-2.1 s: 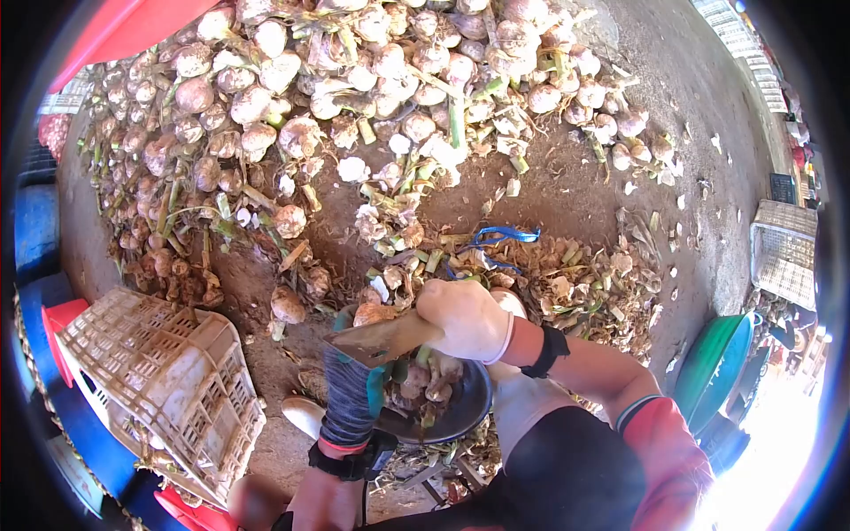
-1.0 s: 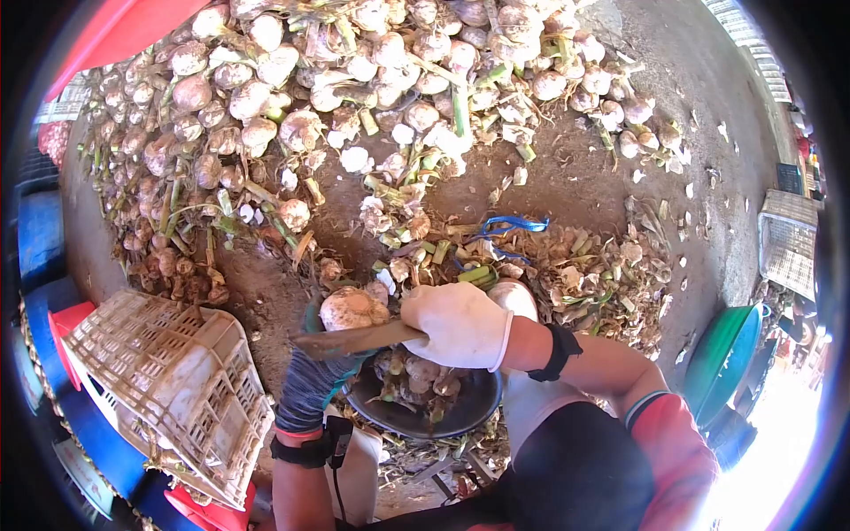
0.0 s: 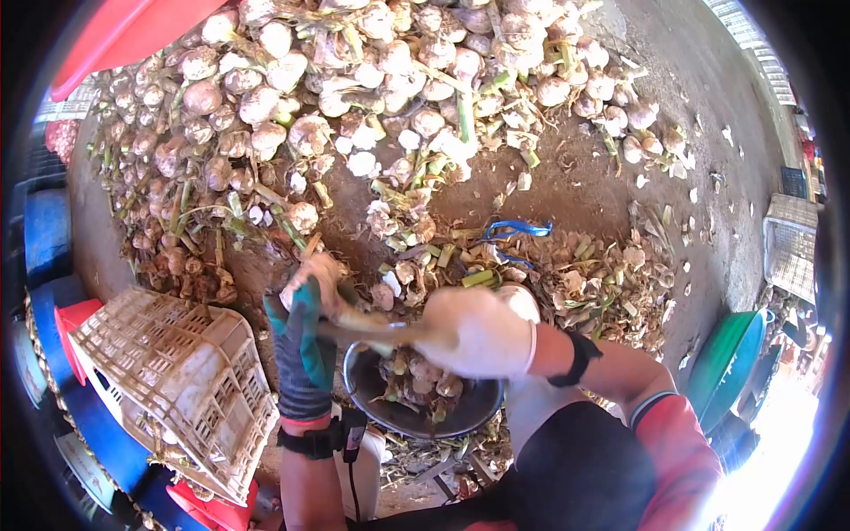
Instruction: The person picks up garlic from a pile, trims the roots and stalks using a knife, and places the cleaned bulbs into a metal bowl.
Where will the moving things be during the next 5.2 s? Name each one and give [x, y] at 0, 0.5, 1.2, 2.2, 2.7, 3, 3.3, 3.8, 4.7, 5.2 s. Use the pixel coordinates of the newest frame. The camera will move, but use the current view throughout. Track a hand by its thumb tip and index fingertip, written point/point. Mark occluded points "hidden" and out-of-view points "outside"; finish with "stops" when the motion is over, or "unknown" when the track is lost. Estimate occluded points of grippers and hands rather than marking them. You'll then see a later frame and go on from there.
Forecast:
broad-bladed knife: [379, 335] [409, 285] [423, 252] [426, 252] [442, 209] [470, 188] [410, 280] [397, 304] [491, 169] [436, 225]
garlic bulb: [313, 283] [336, 332] [417, 411] [417, 411] [417, 411] [417, 411] [417, 411] [417, 411] hidden hidden
garlic bulb: hidden hidden hidden [393, 327] [423, 310] [391, 280] [386, 279] [378, 284] [439, 402] [434, 358]
garlic bulb: [334, 272] [334, 272] [325, 241] [351, 235] stops
left hand: [301, 313]/[299, 279] [360, 344]/[336, 306] [369, 284]/[355, 255] [392, 306]/[385, 269] [448, 358]/[407, 265] [394, 300]/[370, 263] [403, 310]/[381, 273] [393, 319]/[380, 304] [445, 424]/[440, 376] [360, 255]/[327, 222]
right hand: [420, 338]/[436, 332] [432, 298]/[445, 295] [444, 277]/[456, 280] [442, 285]/[458, 282] [437, 264]/[438, 272] [461, 240]/[459, 263] [447, 284]/[461, 280] [433, 303]/[439, 282] [469, 248]/[464, 237] [456, 251]/[477, 252]

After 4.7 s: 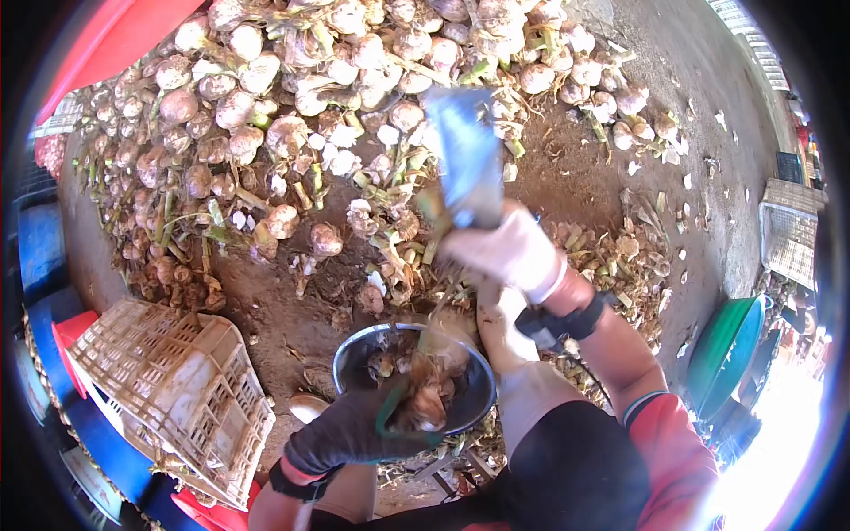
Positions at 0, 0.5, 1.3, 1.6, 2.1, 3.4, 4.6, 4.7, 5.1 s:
broad-bladed knife: [467, 162] [414, 224] [372, 311] [435, 226] [378, 268] [422, 226] [434, 214] [408, 273] [401, 251]
garlic bulb: [421, 409] [415, 362] stops
garlic bulb: [325, 239] [327, 237] [356, 290] [388, 339] [327, 299] [401, 407] stops
garlic bulb: [282, 220] [282, 220] [282, 220] [282, 220] [282, 220] [314, 224] [346, 292] [312, 266] [312, 275]
left hand: [431, 429]/[425, 379] [343, 256]/[309, 223] [376, 327]/[349, 280] [418, 386]/[382, 296] [297, 307]/[315, 265] [317, 236]/[307, 201] [371, 316]/[336, 258] [333, 283]/[309, 244] [291, 260]/[306, 240]
right hand: [447, 247]/[443, 235] [436, 249]/[460, 249] [413, 313]/[419, 293] [449, 243]/[463, 246] [412, 293]/[432, 291] [442, 259]/[455, 264] [452, 249]/[466, 253] [430, 288]/[445, 288] [423, 289]/[442, 291]

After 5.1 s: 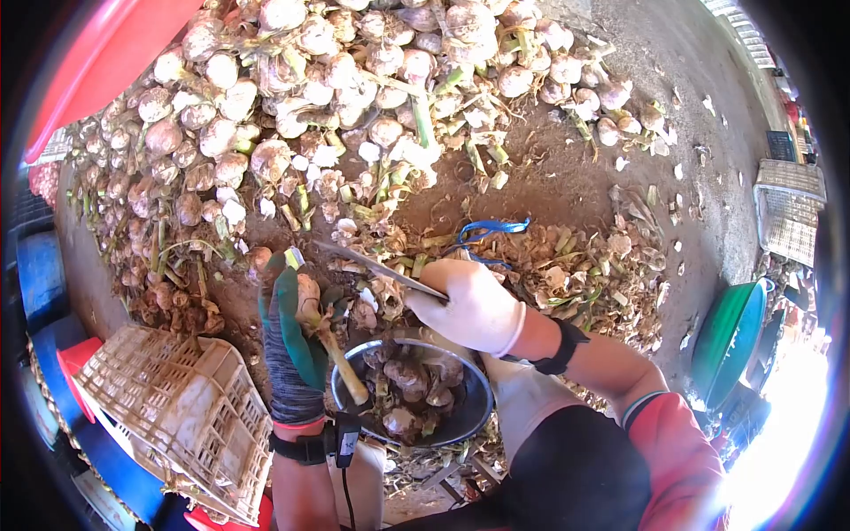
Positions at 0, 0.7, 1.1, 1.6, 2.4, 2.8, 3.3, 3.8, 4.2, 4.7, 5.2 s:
broad-bladed knife: [382, 271] [381, 291] [401, 262] [370, 291] [359, 274] [370, 261] [371, 334] [363, 290] [408, 213] [437, 194] [364, 282]
garlic bulb: [301, 297] [355, 365] [414, 410] [414, 410] [414, 410] [414, 410] [414, 410] [414, 410] hidden hidden hidden
garlic bulb: [259, 260] [259, 260] [259, 260] [352, 319] [357, 307] [355, 312] [349, 315] [353, 366] [410, 407] stops
garlic bulb: [271, 161] [271, 161] [271, 161] [271, 161] [271, 161] [271, 161] [271, 161] [271, 161] [271, 161] [295, 175] [359, 311]
left hand: [279, 286]/[293, 264] [375, 364]/[372, 343] [261, 285]/[245, 276] [340, 302]/[338, 292] [352, 331]/[337, 275] [394, 338]/[351, 284] [370, 343]/[350, 322] [366, 392]/[379, 371] [335, 317]/[325, 272] [293, 171]/[288, 151] [369, 299]/[368, 286]
right hand: [407, 308]/[427, 308] [420, 306]/[436, 297] [423, 283]/[438, 284] [408, 297]/[422, 293] [390, 306]/[407, 299] [393, 315]/[395, 312] [416, 335]/[422, 317] [405, 307]/[417, 296] [424, 231]/[438, 234] [444, 222]/[455, 230] [401, 283]/[415, 279]

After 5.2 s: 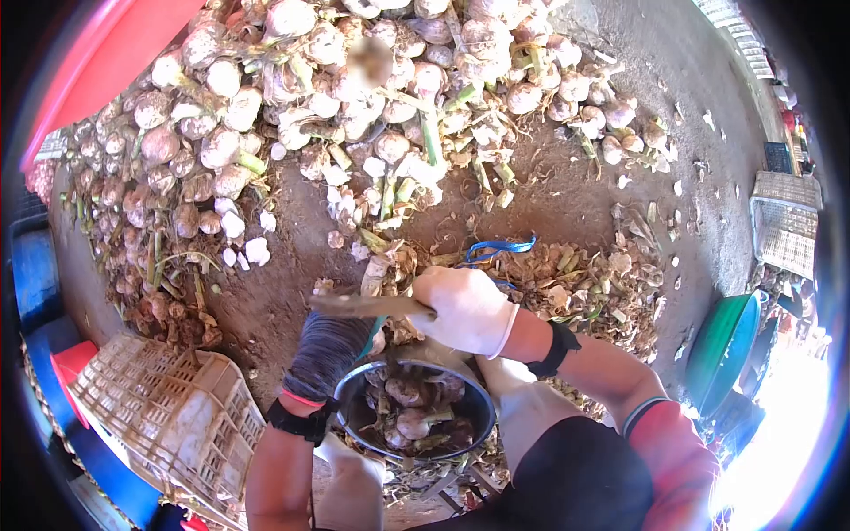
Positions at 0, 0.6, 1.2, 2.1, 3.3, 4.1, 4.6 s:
broad-bladed knife: [372, 305] [357, 323] [350, 283] [371, 324] [372, 292] [374, 275] [415, 253]
garlic bulb: [365, 332] [355, 362] [354, 353] [363, 387] [370, 427] [443, 450] [443, 450]
garlic bulb: hidden hidden [207, 226] [207, 226] [207, 226] [207, 226] [238, 256]
left hand: [375, 320]/[374, 308] [356, 348]/[353, 330] [376, 389]/[329, 329] [363, 422]/[354, 380] [349, 438]/[339, 402] [246, 259]/[216, 234] [231, 242]/[219, 227]
right hand: [411, 308]/[424, 303] [380, 357]/[396, 340] [359, 347]/[378, 349] [404, 330]/[413, 321] [400, 320]/[419, 318] [398, 298]/[413, 301] [424, 278]/[437, 282]

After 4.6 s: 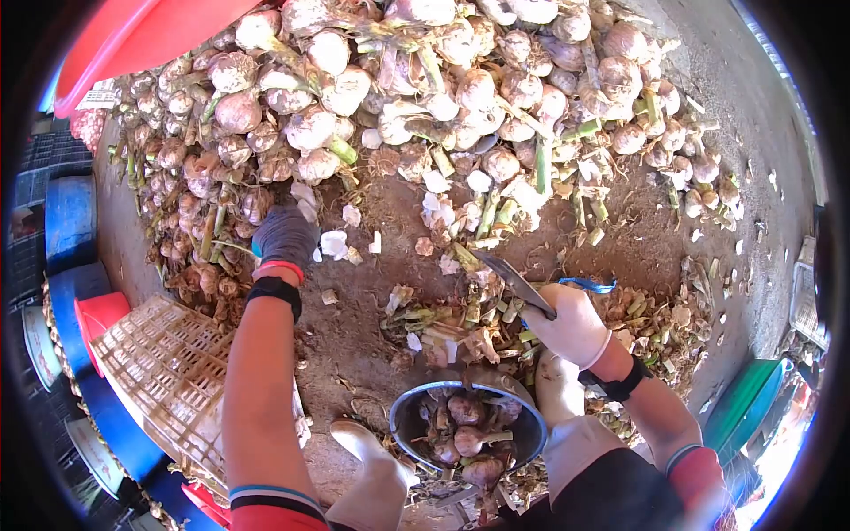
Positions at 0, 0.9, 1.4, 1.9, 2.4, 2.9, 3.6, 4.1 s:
broad-bladed knife: [518, 284] [476, 339] [430, 399] [492, 311] [440, 367] [471, 317] [492, 314] [451, 339]
garlic bulb: [320, 251] [414, 344] [416, 366] [407, 386] [422, 406] [443, 459] [433, 437] [433, 437]
garlic bulb: hidden hidden hidden hidden hidden hidden [364, 323] [284, 492]
left hand: [306, 229]/[292, 211] [436, 371]/[415, 330] [434, 399]/[406, 366] [431, 426]/[412, 363] [420, 409]/[428, 382] [429, 484]/[436, 444] [363, 323]/[358, 311] [264, 490]/[274, 459]
right hand: [525, 312]/[533, 316] [491, 358]/[505, 355] [477, 394]/[482, 378] [505, 339]/[519, 336] [474, 379]/[490, 371] [496, 351]/[511, 350] [502, 342]/[518, 341] [463, 370]/[474, 365]

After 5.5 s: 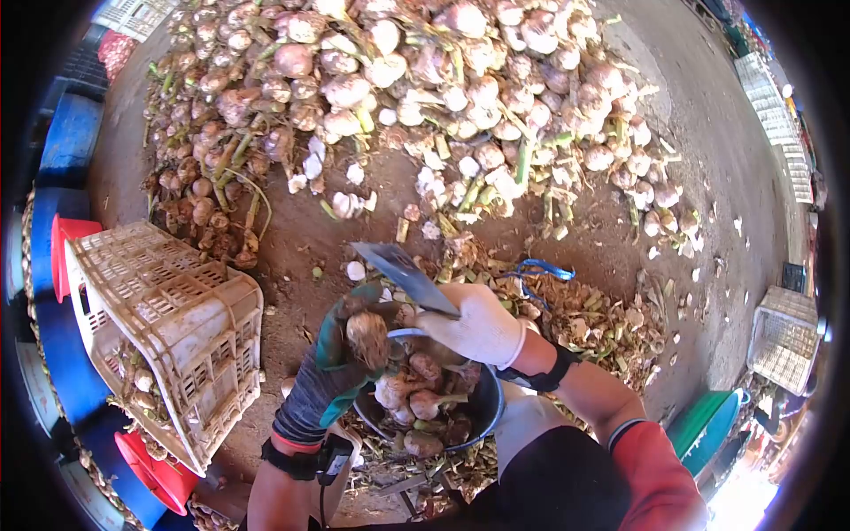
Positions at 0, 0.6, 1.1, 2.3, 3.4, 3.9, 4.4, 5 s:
broad-bladed knife: [408, 279] [400, 320] [406, 340] [473, 245] [454, 223] [413, 316] [450, 281] [486, 246]
garlic bulb: [367, 332] [394, 309] [397, 316] hidden hidden hidden hidden hidden
garlic bulb: [278, 142] [278, 142] [278, 142] [282, 152] [430, 304] [410, 292] [417, 359] hidden
left hand: [384, 368]/[372, 304] [411, 343]/[398, 311] [402, 360]/[395, 343] [277, 140]/[280, 142] [447, 339]/[427, 269] [417, 325]/[396, 282] [429, 377]/[433, 340] [343, 145]/[329, 124]
right hand: [425, 319]/[436, 318] [430, 340]/[444, 333] [439, 334]/[448, 320] [484, 263]/[496, 271] [450, 272]/[452, 285] [455, 325]/[463, 311] [466, 295]/[475, 289] [491, 263]/[502, 268]

